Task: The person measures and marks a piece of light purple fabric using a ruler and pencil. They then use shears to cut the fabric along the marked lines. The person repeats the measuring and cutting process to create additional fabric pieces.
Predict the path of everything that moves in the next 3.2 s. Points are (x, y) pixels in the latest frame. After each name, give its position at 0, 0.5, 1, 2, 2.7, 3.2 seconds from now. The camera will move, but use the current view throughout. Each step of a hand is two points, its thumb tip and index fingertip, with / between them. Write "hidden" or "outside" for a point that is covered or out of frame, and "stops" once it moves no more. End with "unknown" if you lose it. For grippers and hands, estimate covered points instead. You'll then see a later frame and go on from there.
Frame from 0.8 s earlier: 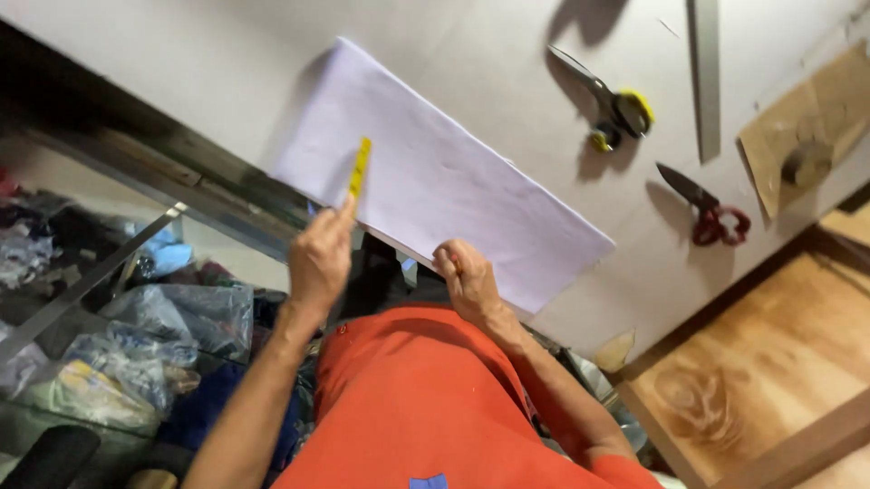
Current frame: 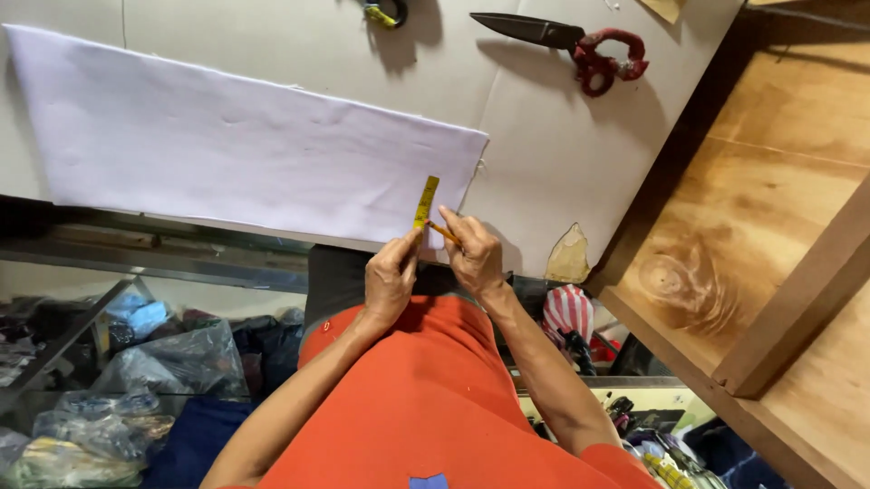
short yellow measuring ruler: (426, 202) (429, 201) (429, 200) (427, 198) (427, 196) (361, 262)
yellow-orange pencil: (444, 232) (429, 213) (431, 212) (480, 235) (477, 227) outside
left hand: (413, 248)/(420, 227) (421, 243)/(425, 222) (419, 245)/(425, 223) (416, 252)/(424, 221) (418, 256)/(425, 222) (374, 302)/(376, 283)
right hand: (446, 230)/(441, 208) (444, 215)/(430, 185) (445, 216)/(431, 184) (448, 227)/(448, 221) (452, 214)/(452, 222) outside

